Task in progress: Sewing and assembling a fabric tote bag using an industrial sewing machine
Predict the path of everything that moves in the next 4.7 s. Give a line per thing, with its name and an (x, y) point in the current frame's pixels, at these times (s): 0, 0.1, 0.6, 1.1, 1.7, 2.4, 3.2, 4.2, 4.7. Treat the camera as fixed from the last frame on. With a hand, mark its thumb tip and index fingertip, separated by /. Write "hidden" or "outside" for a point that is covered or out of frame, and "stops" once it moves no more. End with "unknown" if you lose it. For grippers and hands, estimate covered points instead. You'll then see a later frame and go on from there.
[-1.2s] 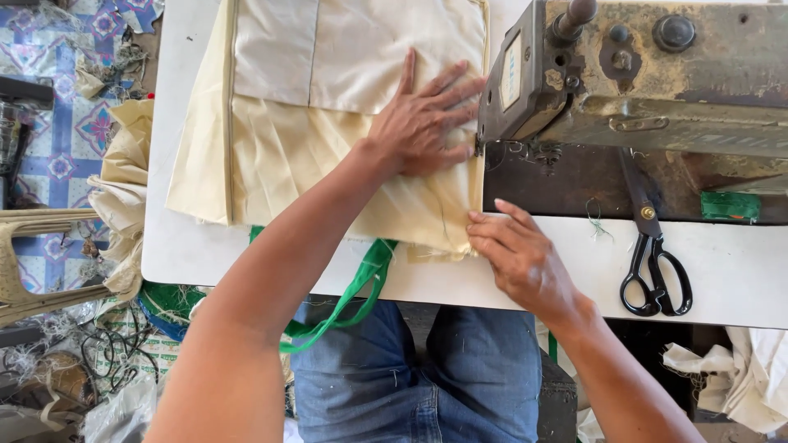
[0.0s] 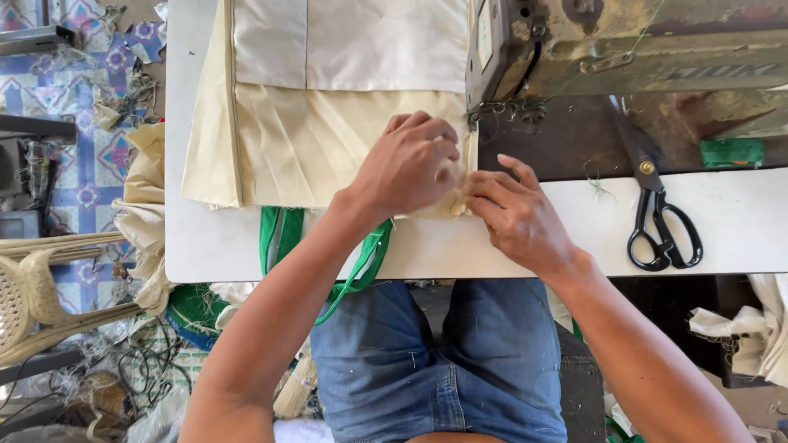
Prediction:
cream fabric tote bag with green handles: (337, 94) (338, 91) (340, 84) (336, 55) (334, 59) (333, 57) (326, 61) (328, 54) (328, 55)
left hand: (445, 178)/(449, 159) (449, 147)/(457, 134) (458, 129)/(471, 89) (465, 94)/(475, 56) (461, 129)/(470, 94) (462, 116)/(473, 80) (467, 148)/(470, 98) stops
right hand: (465, 203)/(470, 205) (467, 204)/(469, 205) (471, 197)/(471, 197) (486, 163)/(471, 164) (491, 162)/(472, 160) (476, 155)/(475, 159) (484, 174)/(469, 155) (501, 167)/(480, 148) (475, 180)/(469, 154)

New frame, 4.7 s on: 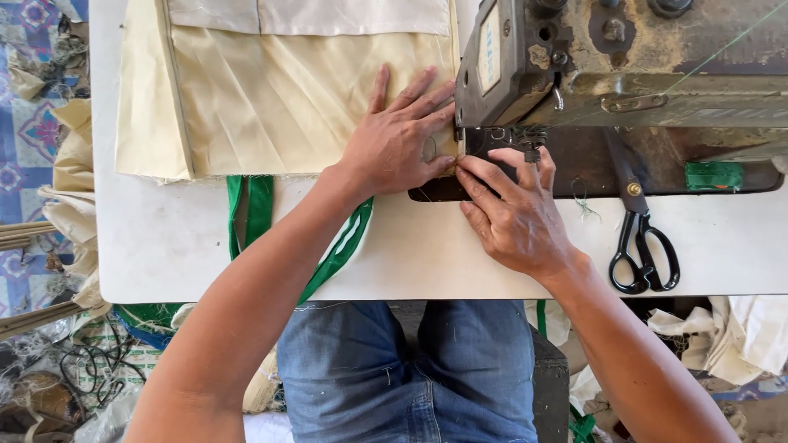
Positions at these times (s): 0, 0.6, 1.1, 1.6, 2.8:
left hand: (452, 161)/(462, 103) (458, 148)/(460, 94) (449, 145)/(464, 106) (451, 145)/(466, 104) (452, 129)/(464, 100)
right hand: (463, 200)/(458, 171) (458, 198)/(457, 159) (456, 193)/(459, 158) (452, 190)/(454, 156) (741, 206)/(782, 176)

